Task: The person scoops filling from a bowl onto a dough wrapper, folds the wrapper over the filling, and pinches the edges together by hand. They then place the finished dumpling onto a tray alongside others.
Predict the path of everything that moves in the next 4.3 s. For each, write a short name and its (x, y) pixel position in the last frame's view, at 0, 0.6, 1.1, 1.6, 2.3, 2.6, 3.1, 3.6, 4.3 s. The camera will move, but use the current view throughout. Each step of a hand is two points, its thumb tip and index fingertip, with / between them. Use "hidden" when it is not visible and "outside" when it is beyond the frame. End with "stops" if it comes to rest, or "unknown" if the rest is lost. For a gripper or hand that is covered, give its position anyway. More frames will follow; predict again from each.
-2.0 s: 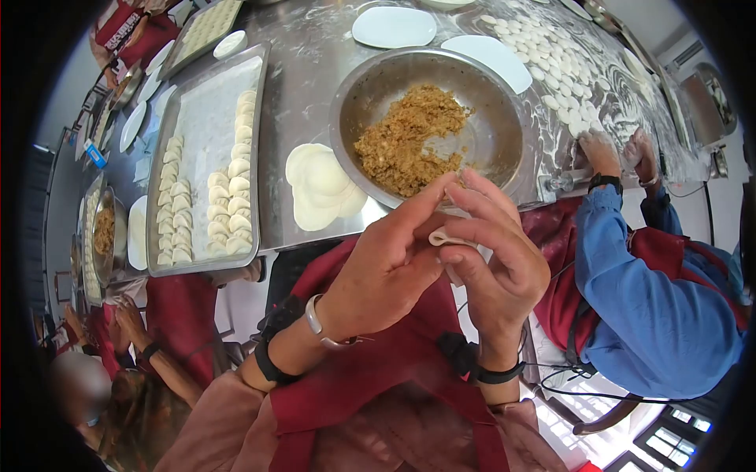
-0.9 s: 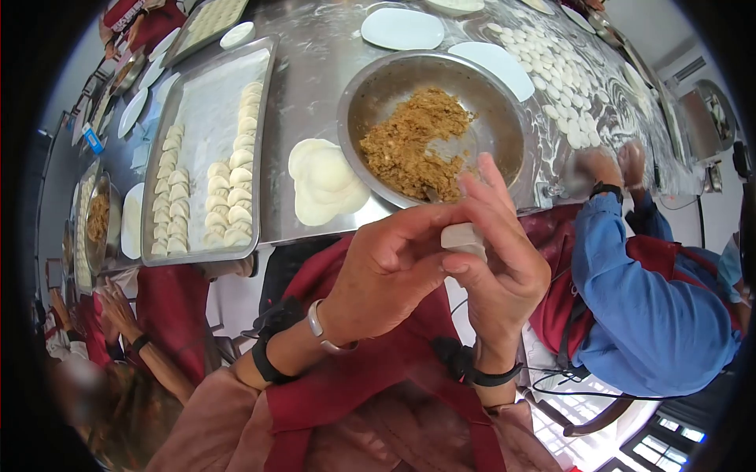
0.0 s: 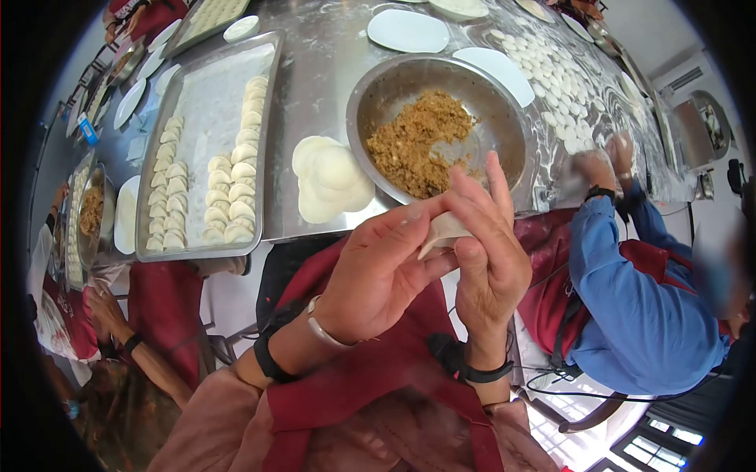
folded dumpling: (445, 232) (442, 240) (434, 247) (421, 259) (437, 247) (440, 242) (439, 254) (436, 266) (421, 252)
left hand: (417, 211)/(456, 191) (419, 215)/(457, 198) (414, 218)/(454, 204) (405, 219)/(451, 226) (441, 244)/(468, 235) (441, 258)/(451, 210) (437, 265)/(456, 245) (435, 267)/(450, 259) (442, 258)/(450, 220)
right hand: (444, 255)/(455, 188) (438, 250)/(455, 188) (443, 253)/(458, 228) (428, 274)/(436, 246) (434, 257)/(441, 237) (435, 247)/(447, 229) (434, 252)/(442, 237) (427, 259)/(434, 239) (417, 267)/(429, 218)

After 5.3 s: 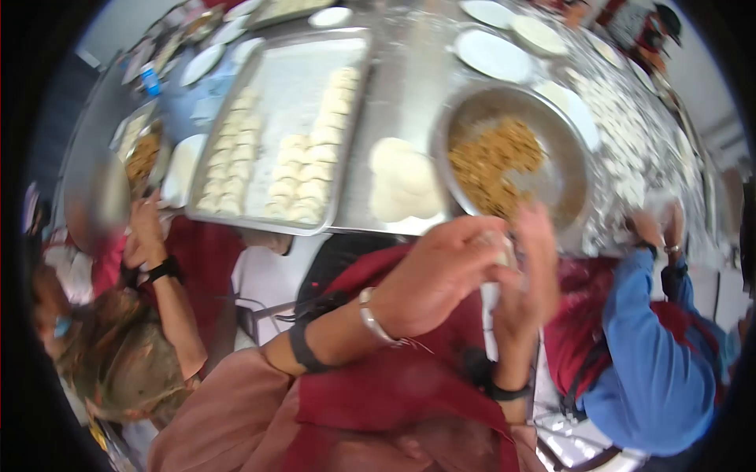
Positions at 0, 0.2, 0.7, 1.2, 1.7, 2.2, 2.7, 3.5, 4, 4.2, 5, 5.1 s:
folded dumpling: (503, 251) (411, 209) (275, 123) (302, 122) (307, 127) (309, 129) (304, 125) stops
round dough wrapper: (408, 175) (408, 175) (408, 175) (408, 175) (408, 175) (408, 175) (408, 175) (423, 177) (421, 178) (419, 179) (432, 201) (437, 201)
flat metal spatula: (512, 236) (512, 236) (512, 236) (512, 236) (512, 236) (512, 236) (512, 236) (512, 236) (512, 236) (509, 221) (549, 199) (550, 200)
left hand: (490, 236)/(514, 225) (413, 221)/(426, 188) (276, 123)/(279, 107) (300, 121)/(304, 111) (304, 128)/(310, 119) (297, 131)/(313, 116) (311, 120)/(323, 96) (417, 171)/(423, 162) (412, 176)/(426, 163) (414, 178)/(418, 170) (429, 180)/(439, 169) (432, 182)/(444, 172)
right hand: (512, 260)/(531, 221) (611, 259)/(611, 233) (551, 227)/(574, 220) (550, 229)/(572, 223) (551, 229)/(571, 225) (551, 229)/(570, 225) (548, 224)/(566, 217) (545, 229)/(559, 218) (526, 255)/(550, 228) (506, 242)/(512, 227) (571, 195)/(570, 194) (570, 196)/(566, 196)

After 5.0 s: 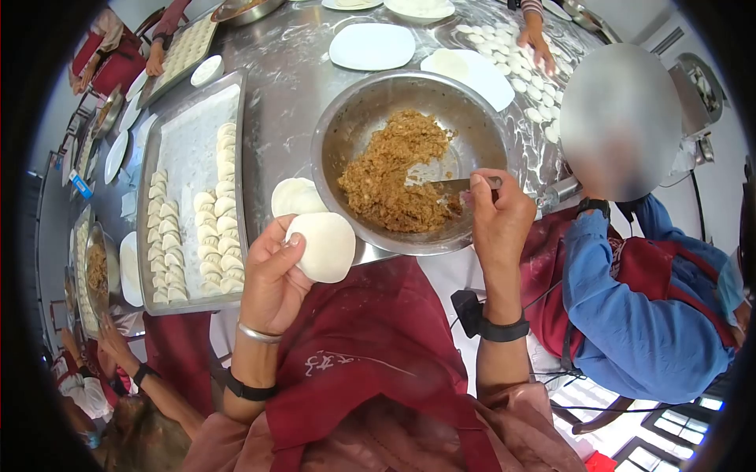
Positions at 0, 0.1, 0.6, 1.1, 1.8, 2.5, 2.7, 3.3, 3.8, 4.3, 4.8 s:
round dough wrapper: (320, 247) (326, 244) (333, 249) (339, 229) (367, 197) (387, 184) (397, 200) (403, 218) (412, 242) (402, 236) (416, 236)
flat metal spatula: (461, 185) (462, 187) (434, 192) (449, 196) (491, 195) (475, 213) (470, 219) (477, 215) (467, 228) (474, 224) (432, 253)
left hand: (299, 236)/(312, 214) (303, 237)/(320, 214) (321, 248)/(341, 227) (320, 231)/(346, 204) (328, 179)/(369, 167) (345, 158)/(389, 147) (353, 172)/(402, 164) (358, 183)/(413, 182) (381, 202)/(426, 206) (365, 198)/(411, 199) unknown
right hand: (478, 179)/(478, 176) (477, 180)/(474, 180) (467, 196)/(465, 195) (468, 190)/(469, 186) (526, 197)/(515, 187) (488, 260)/(487, 244) (531, 230)/(514, 218) (531, 218)/(517, 210) (520, 216)/(504, 211) (524, 219)/(512, 210) (428, 266)/(433, 242)

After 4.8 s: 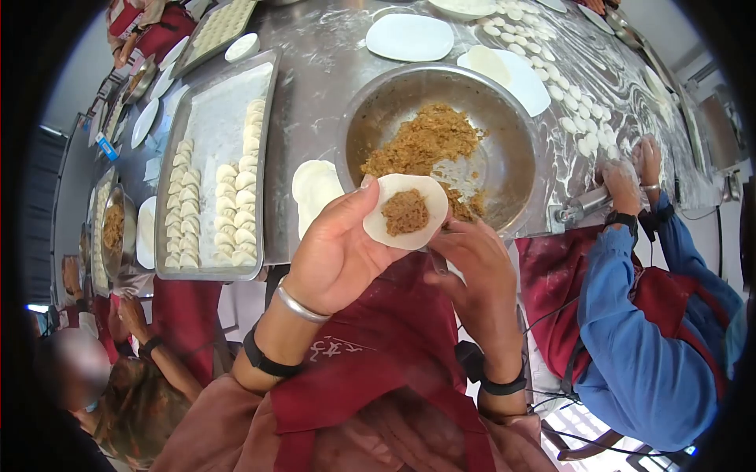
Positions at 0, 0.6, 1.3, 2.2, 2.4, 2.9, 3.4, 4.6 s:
round dough wrapper: (430, 234) (449, 238) (434, 207) (426, 210) (429, 212) (423, 204) (425, 201) (473, 214)
right hand: (438, 266)/(447, 242) (454, 258)/(466, 242) (527, 236)/(535, 216) (500, 213)/(519, 196) (498, 216)/(516, 196) (495, 217)/(512, 198) (503, 216)/(517, 197) (474, 236)/(502, 208)

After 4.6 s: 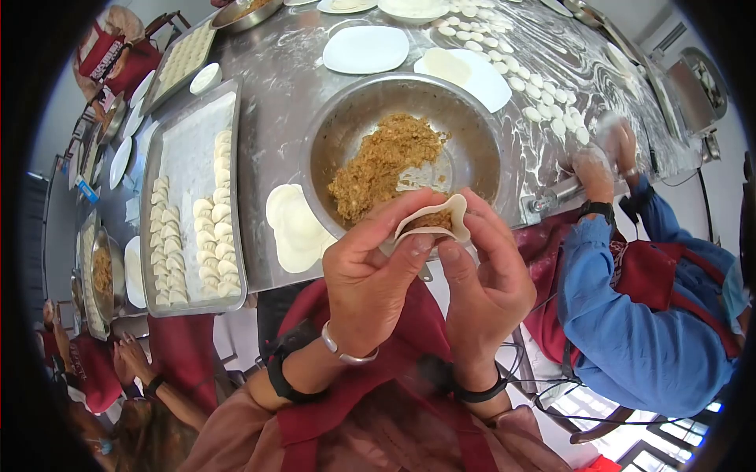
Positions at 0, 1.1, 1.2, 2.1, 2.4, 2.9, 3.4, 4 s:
round dough wrapper: (432, 222) (432, 244) (431, 242) (422, 249) (429, 246) (433, 250) (430, 248) (427, 250)
left hand: (425, 239)/(423, 193) (431, 255)/(431, 208) (430, 254)/(430, 207) (408, 252)/(404, 204) (419, 249)/(409, 205) (425, 254)/(416, 210) (418, 254)/(414, 213) (414, 256)/(408, 211)
right hand: (437, 243)/(461, 212) (436, 257)/(454, 231) (435, 257)/(454, 229) (440, 259)/(460, 227) (440, 256)/(461, 223) (445, 260)/(462, 228) (440, 259)/(459, 225) (438, 263)/(458, 226)

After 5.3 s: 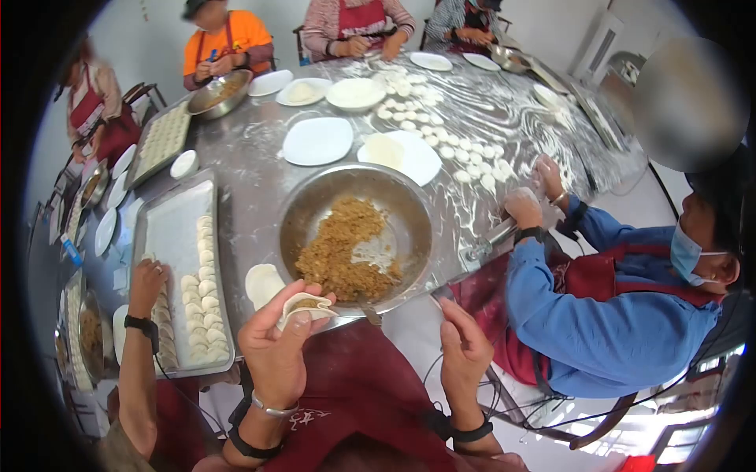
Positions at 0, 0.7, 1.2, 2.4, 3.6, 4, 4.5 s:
round dough wrapper: (306, 309) (322, 348) (309, 346) (334, 346) (339, 335) (350, 340) (367, 346)
left hand: (306, 312)/(300, 278) (318, 361)/(314, 320) (312, 350)/(314, 321) (328, 354)/(332, 298) (347, 346)/(347, 299) (352, 341)/(355, 295) (366, 360)/(374, 324)
right hand: (442, 323)/(444, 307) (332, 359)/(342, 331) (319, 348)/(325, 333) (337, 351)/(334, 332) (339, 347)/(343, 329) (400, 366)/(418, 301) (343, 381)/(347, 315)

